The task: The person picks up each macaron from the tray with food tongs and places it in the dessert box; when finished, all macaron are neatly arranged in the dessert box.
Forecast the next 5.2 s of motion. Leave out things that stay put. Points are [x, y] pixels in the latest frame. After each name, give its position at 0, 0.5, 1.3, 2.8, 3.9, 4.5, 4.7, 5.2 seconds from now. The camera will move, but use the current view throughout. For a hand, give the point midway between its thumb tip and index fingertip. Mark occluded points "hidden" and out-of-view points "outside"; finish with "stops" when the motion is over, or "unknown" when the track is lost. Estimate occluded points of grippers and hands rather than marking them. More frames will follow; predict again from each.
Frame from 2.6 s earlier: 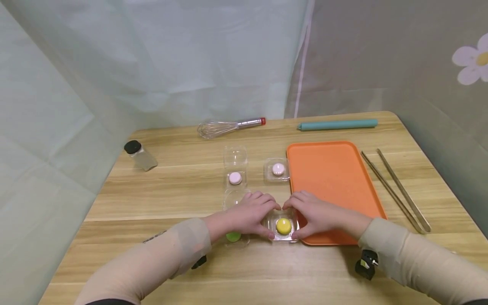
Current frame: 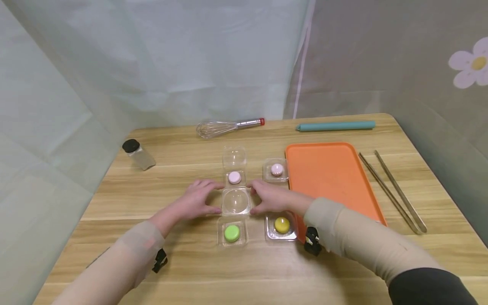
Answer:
clear plastic dessert box lid: [236, 202] [235, 196] [238, 195] [241, 190] [242, 189] [239, 188] [238, 192] [238, 198]
left hand: [214, 199] [213, 195] [221, 192] [223, 191] [225, 191] [226, 190] [226, 195] [227, 201]
right hand: [240, 200] [239, 192] [242, 191] [243, 183] [242, 180] [237, 188] [236, 193] [236, 197]

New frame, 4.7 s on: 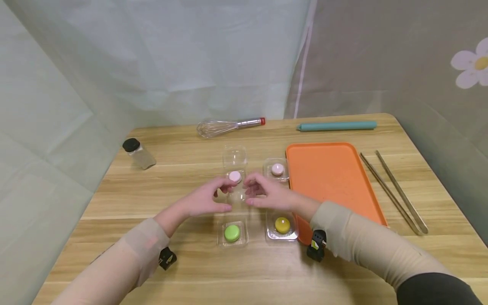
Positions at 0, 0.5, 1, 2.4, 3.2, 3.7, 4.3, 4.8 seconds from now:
clear plastic dessert box lid: [238, 192] [238, 198] [237, 207] [234, 228] stops
left hand: [226, 195] [227, 201] [224, 209] [221, 230] [223, 228] [223, 227] [220, 229] [219, 229]
right hand: [236, 193] [236, 197] [236, 207] [232, 228] [234, 228] [233, 230] stops

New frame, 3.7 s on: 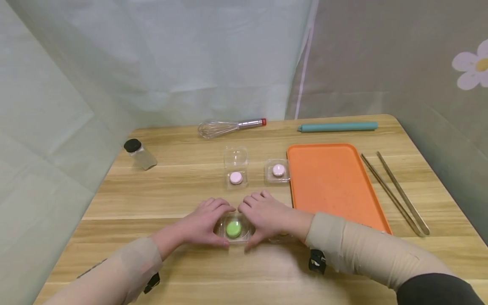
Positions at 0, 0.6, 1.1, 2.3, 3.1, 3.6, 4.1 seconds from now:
left hand: [224, 228] [221, 229] [220, 229] [217, 211] [213, 179] [216, 167] [220, 163]
right hand: [234, 230] [232, 228] [231, 232] [237, 209] [243, 171] [239, 161] [236, 163]

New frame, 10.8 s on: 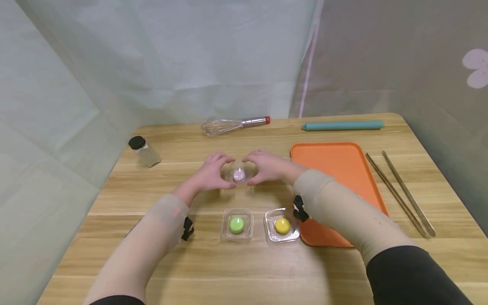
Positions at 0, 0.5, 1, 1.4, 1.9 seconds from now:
right hand: [236, 172] [235, 173] [237, 173] [239, 171] [250, 172]

